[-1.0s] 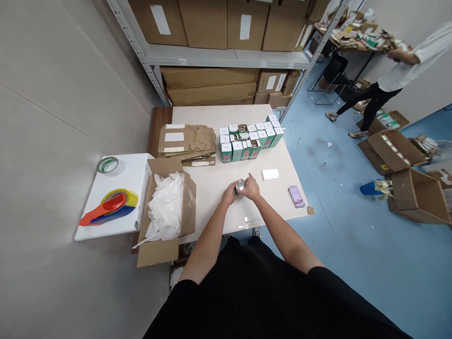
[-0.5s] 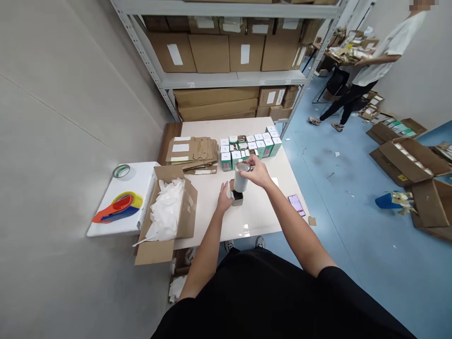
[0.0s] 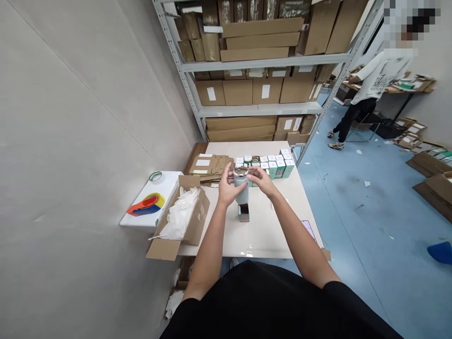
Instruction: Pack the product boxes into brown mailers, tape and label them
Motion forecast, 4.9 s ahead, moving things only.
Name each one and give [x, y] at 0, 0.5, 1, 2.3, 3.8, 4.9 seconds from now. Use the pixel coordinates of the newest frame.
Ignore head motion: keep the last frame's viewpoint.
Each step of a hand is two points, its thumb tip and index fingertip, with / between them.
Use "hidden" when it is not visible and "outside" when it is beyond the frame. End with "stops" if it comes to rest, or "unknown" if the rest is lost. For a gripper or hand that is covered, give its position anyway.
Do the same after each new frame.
pale blue metal tumbler: [241, 186] [246, 179] [244, 180] [244, 179] [238, 185] [240, 203]
left hand: [247, 182]/[230, 162] [249, 173]/[229, 153] [249, 172]/[228, 154] [249, 174]/[229, 155] [236, 177]/[234, 167] [241, 200]/[240, 198]
right hand: [245, 179]/[246, 171] [245, 194]/[253, 168] [243, 194]/[254, 168] [241, 192]/[256, 168] [236, 199]/[247, 178] [250, 210]/[251, 214]

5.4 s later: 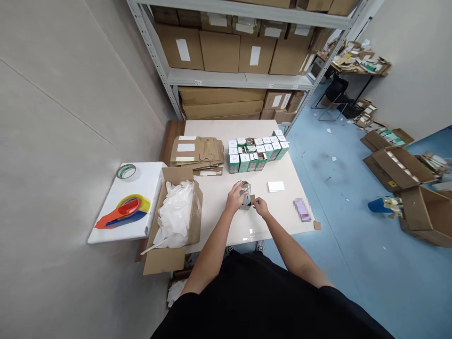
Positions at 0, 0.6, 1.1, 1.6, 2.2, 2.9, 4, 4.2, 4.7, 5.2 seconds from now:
green and white product box: [246, 204] [247, 199] [246, 200] [246, 201] [243, 198] [221, 186] stops
orange and blue tape dispenser: [124, 211] [124, 211] [124, 211] [124, 211] [124, 211] [124, 211] [124, 211] [124, 211] [120, 223] [151, 209]
left hand: [246, 192]/[246, 191] [248, 209]/[249, 204] [244, 197]/[244, 192] [244, 204]/[245, 198] [240, 204]/[244, 195] unknown
right hand: [252, 200]/[254, 203] [252, 200]/[253, 202] [248, 209]/[248, 201] [250, 204]/[251, 199] [246, 204]/[246, 199] [228, 194]/[222, 183] [213, 205]/[208, 196] [176, 216]/[169, 207] [134, 223]/[128, 222] [169, 211]/[167, 208]

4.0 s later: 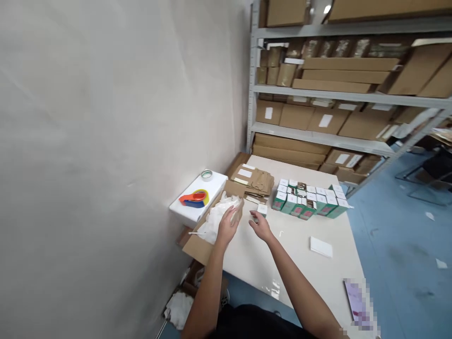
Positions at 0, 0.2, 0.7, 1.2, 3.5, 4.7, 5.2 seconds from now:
orange and blue tape dispenser: [195, 199] [195, 199] [193, 201] [218, 199] [332, 287] stops
brown cardboard mailer: [252, 177] [252, 177] [252, 177] [252, 177] [252, 177] [249, 176] [255, 155]
left hand: [236, 220]/[238, 208] [202, 220]/[202, 209] [153, 233]/[153, 222] [181, 213]/[182, 206] [261, 163]/[261, 158] [237, 170]/[237, 169] [240, 151]/[238, 152]
right hand: [250, 221]/[249, 212] [221, 215]/[219, 206] [195, 207]/[192, 204] [219, 208]/[219, 206] [277, 203]/[280, 193] [255, 188]/[256, 184] [269, 165]/[274, 164]

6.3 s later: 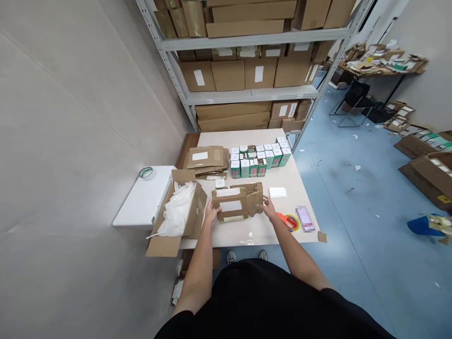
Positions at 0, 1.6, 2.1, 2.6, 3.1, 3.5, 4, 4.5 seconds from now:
brown cardboard mailer: [237, 202] [236, 210] [239, 209] [241, 211] [242, 211] [242, 211] [242, 209] [248, 212]
left hand: [222, 207]/[217, 200] [231, 218]/[230, 207] [231, 213]/[229, 210] [231, 212]/[230, 203] [233, 211]/[233, 202] [236, 213]/[232, 205] [238, 212]/[232, 203] [245, 217]/[239, 206]
right hand: [258, 205]/[262, 196] [256, 210]/[256, 206] [252, 217]/[254, 207] [254, 212]/[257, 206] [254, 213]/[256, 205] [255, 212]/[257, 203] [254, 216]/[256, 202] [259, 216]/[264, 207]

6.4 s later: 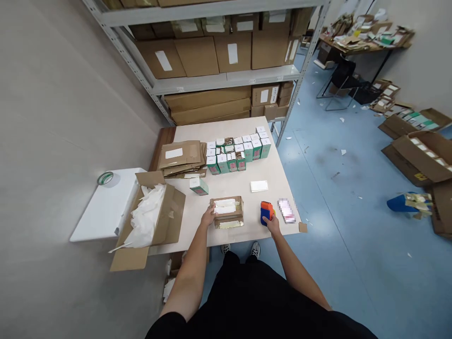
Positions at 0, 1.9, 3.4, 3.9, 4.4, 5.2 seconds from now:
orange and blue tape dispenser: [267, 213] hidden [228, 206] stops
left hand: [219, 212]/[216, 204] [223, 196]/[225, 196] [202, 205]/[205, 207] [208, 209]/[209, 211] [213, 215]/[210, 211] [217, 221]/[219, 200]

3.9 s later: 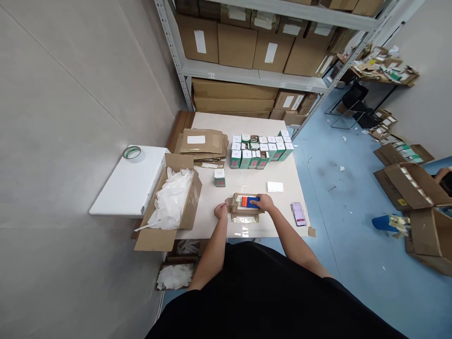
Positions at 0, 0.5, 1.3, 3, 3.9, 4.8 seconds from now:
orange and blue tape dispenser: [250, 202] [251, 202] [252, 202] [285, 213] stops
brown cardboard mailer: [245, 210] [247, 211] [248, 209] [253, 206] [252, 207] [251, 199]
left hand: [229, 202]/[229, 204] [233, 208]/[229, 204] [238, 215]/[240, 195] [240, 213]/[240, 193] [243, 201]/[240, 192] [236, 193]/[233, 189]

